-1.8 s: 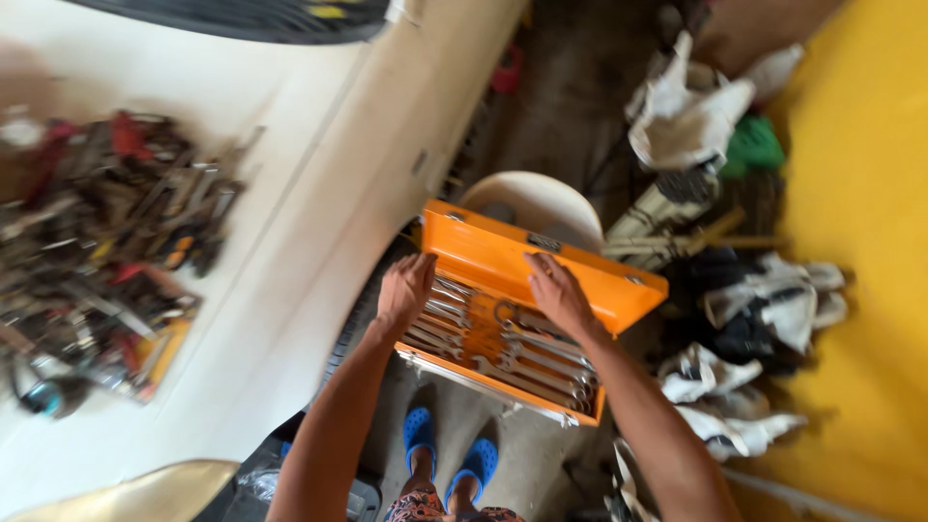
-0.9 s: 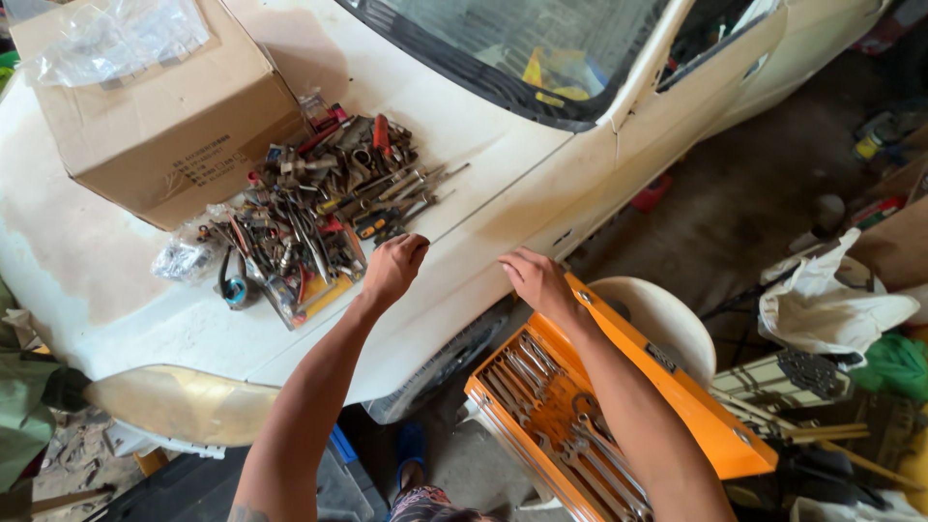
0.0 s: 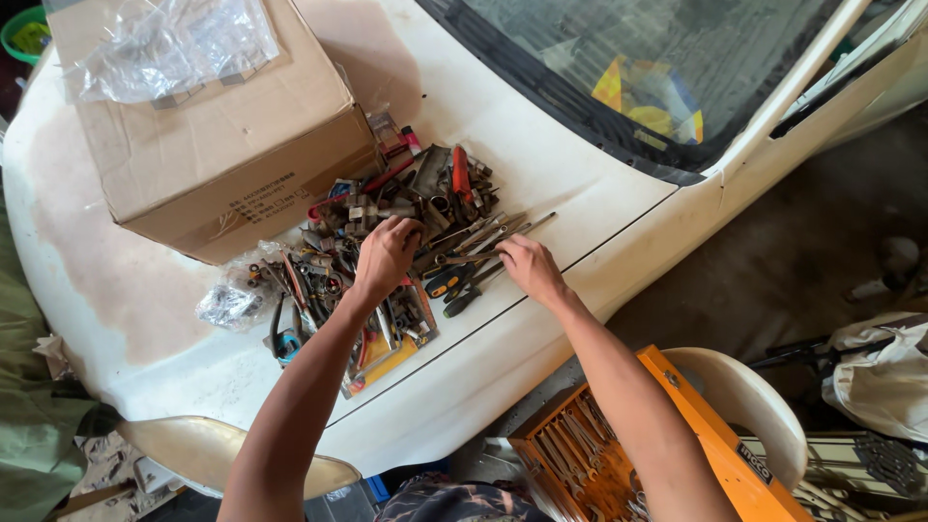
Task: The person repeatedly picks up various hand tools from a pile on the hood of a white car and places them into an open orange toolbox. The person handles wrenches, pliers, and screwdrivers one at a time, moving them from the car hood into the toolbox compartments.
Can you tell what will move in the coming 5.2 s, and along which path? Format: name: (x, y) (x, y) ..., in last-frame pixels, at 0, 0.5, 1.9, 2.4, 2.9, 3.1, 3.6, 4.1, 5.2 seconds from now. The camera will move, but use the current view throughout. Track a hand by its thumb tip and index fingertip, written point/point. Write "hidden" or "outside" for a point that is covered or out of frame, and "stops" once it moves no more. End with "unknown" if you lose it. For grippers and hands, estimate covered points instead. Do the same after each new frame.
black and yellow screwdriver: hidden hidden (466, 248) (479, 256) (446, 259) (411, 227) (505, 252) (705, 425) (614, 473)
left hand: (417, 234)/(417, 226) (447, 261)/(443, 255) (440, 265)/(427, 250) (472, 277)/(456, 267) (420, 268)/(404, 260) (394, 251)/(381, 251) (481, 276)/(482, 261) (628, 391)/(621, 390) (591, 446)/(586, 438)
right hand: (503, 255)/(501, 248) (518, 227)/(519, 211) (498, 235)/(482, 233) (498, 258)/(502, 260) (523, 249)/(525, 251) (528, 220)/(520, 226) (495, 267)/(489, 254) (710, 428)/(698, 420) (625, 506)/(633, 495)

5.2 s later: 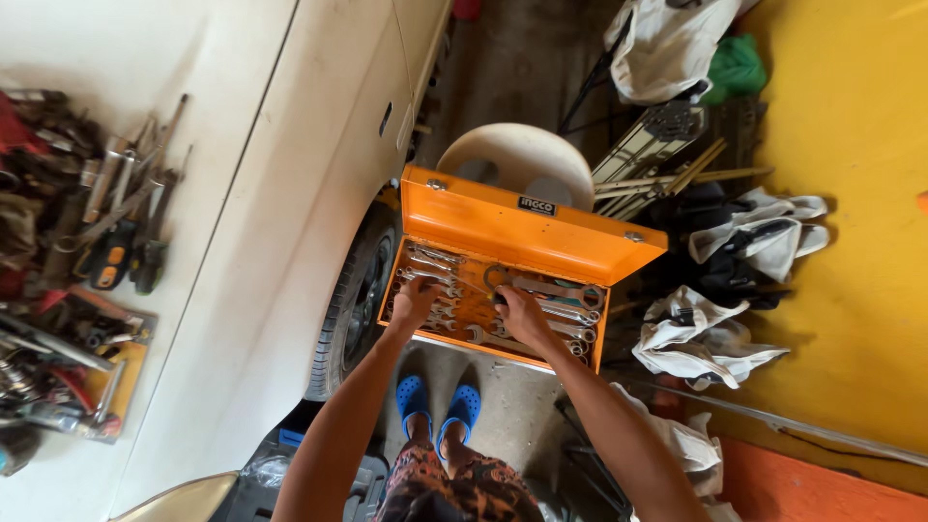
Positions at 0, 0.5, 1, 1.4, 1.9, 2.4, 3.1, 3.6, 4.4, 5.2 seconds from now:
black and yellow screwdriver: (476, 289) (542, 285) stops
bunch of small silver wrenches: (434, 284) (434, 284) (434, 284) (442, 275) (438, 272) (433, 281) (437, 277) (423, 277) (414, 282) (427, 286)
left hand: (438, 286)/(436, 283) (464, 290)/(466, 285) (468, 271)/(468, 269) (429, 258)/(431, 253) (424, 252)/(433, 240) (415, 294)/(422, 288) (420, 290)/(423, 288) (407, 255)/(411, 247) (393, 272)/(400, 259) (469, 284)/(472, 280)
right hand: (496, 305)/(497, 291) (559, 289)/(554, 280) (537, 291)/(539, 280) (471, 261)/(468, 258) (473, 251)/(474, 250) (463, 303)/(462, 301) (457, 297)/(457, 295) (438, 252)/(432, 241) (423, 296)/(418, 283) (508, 285)/(506, 277)

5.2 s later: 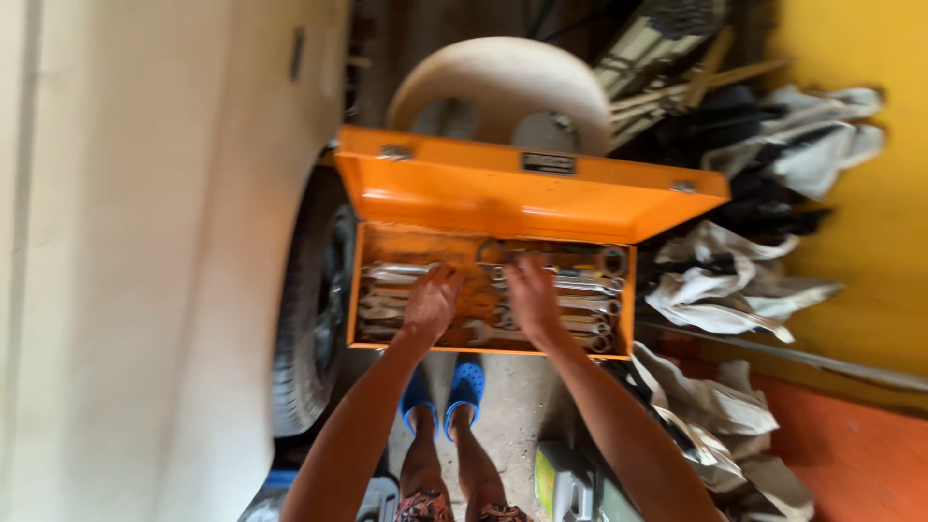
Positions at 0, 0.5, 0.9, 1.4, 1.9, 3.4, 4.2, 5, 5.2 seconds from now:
black and yellow screwdriver: (563, 271) (552, 268) (494, 257) (424, 252) (437, 244) (419, 247) stops
green and black screwdriver: outside outside outside outside outside outside hidden (179, 217) (325, 237)
left hand: (459, 285)/(461, 277) (466, 274)/(473, 260) (425, 253)/(427, 245) (356, 283)/(366, 252) (394, 255)/(395, 248) (359, 294)/(330, 258) outside outside (12, 198)/(97, 208)
right hand: (513, 279)/(509, 267) (569, 276)/(561, 260) (533, 267)/(516, 251) (439, 251)/(432, 239) (461, 253)/(453, 234) (410, 288)/(402, 248) outside (83, 352)/(68, 297) (297, 342)/(304, 299)

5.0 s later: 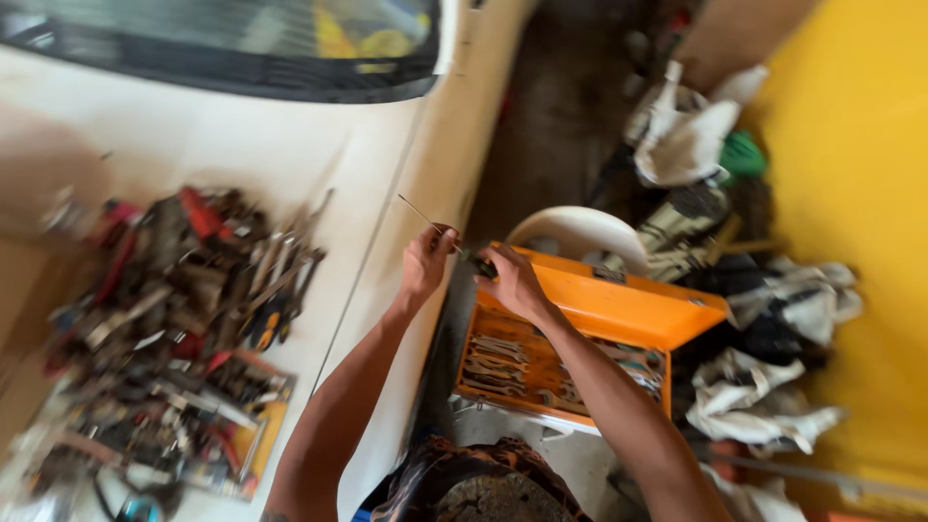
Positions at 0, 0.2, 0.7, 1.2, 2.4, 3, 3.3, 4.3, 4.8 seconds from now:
green and black screwdriver: (467, 255) (524, 275) (588, 303) (558, 326) (556, 333) (556, 329) hidden hidden hidden
left hand: (452, 231)/(452, 234) (480, 226)/(482, 237) (510, 258)/(514, 251) (533, 309)/(534, 314) (531, 327)/(536, 334) (548, 321)/(543, 308) (541, 307)/(527, 281) (407, 343)/(398, 319) (306, 351)/(300, 333)
right hand: (478, 277)/(483, 257) (535, 296)/(543, 278) (606, 319)/(612, 304) (577, 331)/(577, 313) (570, 342)/(575, 334) (567, 334)/(570, 323) (552, 309)/(550, 283) (432, 345)/(413, 315) (370, 330)/(364, 321)

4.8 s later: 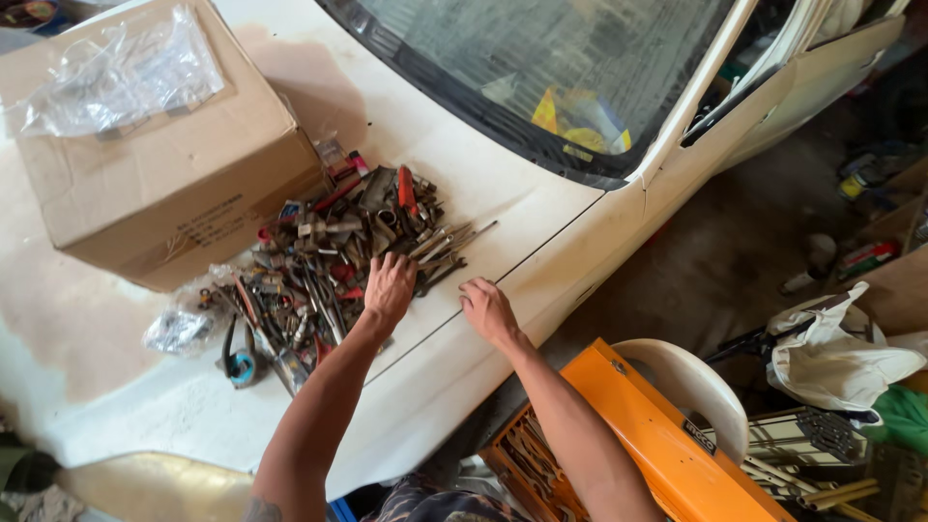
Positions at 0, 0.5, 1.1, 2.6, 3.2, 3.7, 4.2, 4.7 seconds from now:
silver combination wrench: (429, 254) (465, 237) (607, 343) (530, 456) (517, 449) hidden hidden hidden
left hand: (405, 281)/(411, 265) (438, 254)/(434, 248) (596, 322)/(598, 332) (525, 425)/(529, 418) (506, 433)/(517, 426) (518, 402)/(516, 399) (462, 333)/(462, 332) (417, 283)/(416, 282)
right hand: (463, 299)/(463, 289) (465, 281)/(466, 275) (631, 351)/(629, 350) (559, 474)/(558, 470) (539, 471)/(543, 463) (545, 420)/(545, 410) (519, 356)/(517, 341) (482, 320)/(481, 308)

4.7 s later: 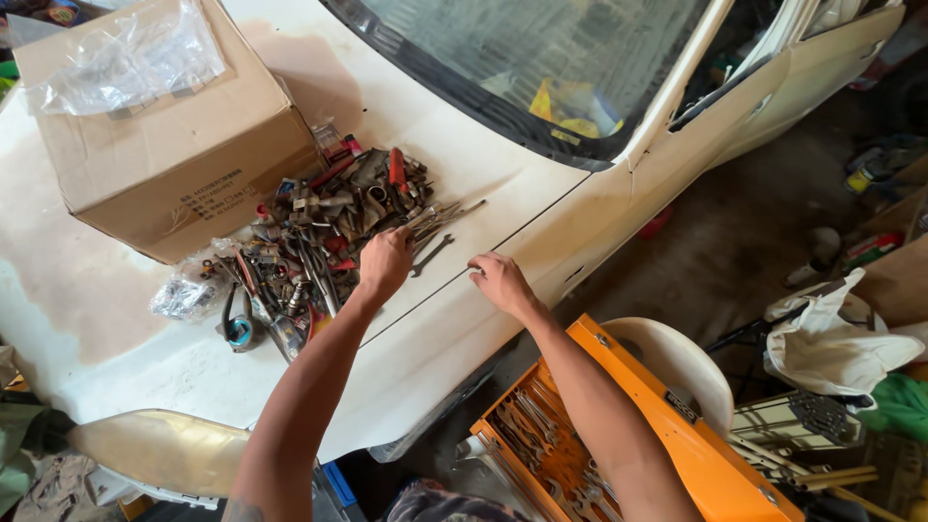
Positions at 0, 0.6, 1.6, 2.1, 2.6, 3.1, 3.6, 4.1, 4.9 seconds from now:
dark open-end wrench: (432, 255) (447, 250) (575, 274) (576, 370) (519, 418) (510, 419) hidden hidden hidden
left hand: (411, 241)/(410, 240) (431, 258)/(433, 257) (582, 247)/(580, 248) (580, 344)/(580, 340) (509, 388)/(510, 380) (500, 397)/(509, 381) (509, 374)/(508, 367) (467, 291)/(468, 284) (421, 240)/(417, 248)
right hand: (473, 275)/(472, 265) (475, 263)/(474, 258) (592, 293)/(588, 293) (611, 391)/(609, 386) (550, 427)/(548, 421) (536, 425)/(537, 419) (549, 407)/(550, 401) (523, 317)/(521, 308) (468, 279)/(466, 274)

